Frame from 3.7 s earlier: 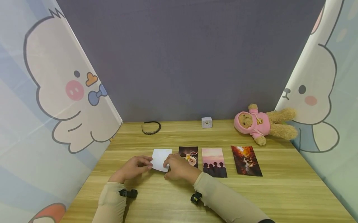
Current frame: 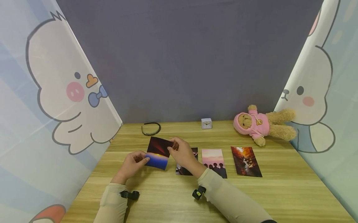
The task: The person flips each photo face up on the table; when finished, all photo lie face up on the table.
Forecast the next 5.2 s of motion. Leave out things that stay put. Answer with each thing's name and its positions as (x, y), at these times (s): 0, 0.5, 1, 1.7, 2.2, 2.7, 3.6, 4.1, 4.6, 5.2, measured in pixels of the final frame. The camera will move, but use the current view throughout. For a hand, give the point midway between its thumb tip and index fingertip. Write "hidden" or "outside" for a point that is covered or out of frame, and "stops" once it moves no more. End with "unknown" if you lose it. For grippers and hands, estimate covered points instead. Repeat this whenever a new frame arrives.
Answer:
sunset photo with blue sky and white back: (159, 153) (159, 157) (160, 161) (158, 155) (156, 153) (156, 155) (155, 151) (156, 144) stops
left hand: (146, 162) (145, 159) (146, 159) (146, 159) (143, 158) (144, 157) (144, 158) (145, 158) (144, 157) (145, 154)

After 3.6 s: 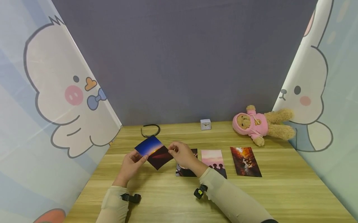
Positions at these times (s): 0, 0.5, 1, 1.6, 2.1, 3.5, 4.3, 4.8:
sunset photo with blue sky and white back: (154, 152) (155, 146) (155, 146) (157, 147) (157, 148) (158, 158) (158, 161) (158, 162)
left hand: (143, 160) (144, 160) (144, 159) (144, 156) (144, 155) (146, 163) (147, 166) (146, 168)
right hand: (166, 153) (166, 153) (166, 153) (166, 151) (165, 151) (164, 164) (165, 168) (164, 168)

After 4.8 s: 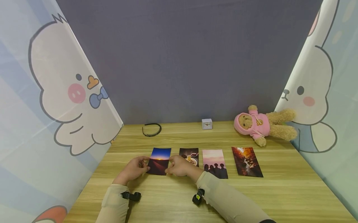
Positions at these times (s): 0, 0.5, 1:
left hand: (147, 167) (147, 167) (147, 159)
right hand: (165, 167) (165, 167) (172, 159)

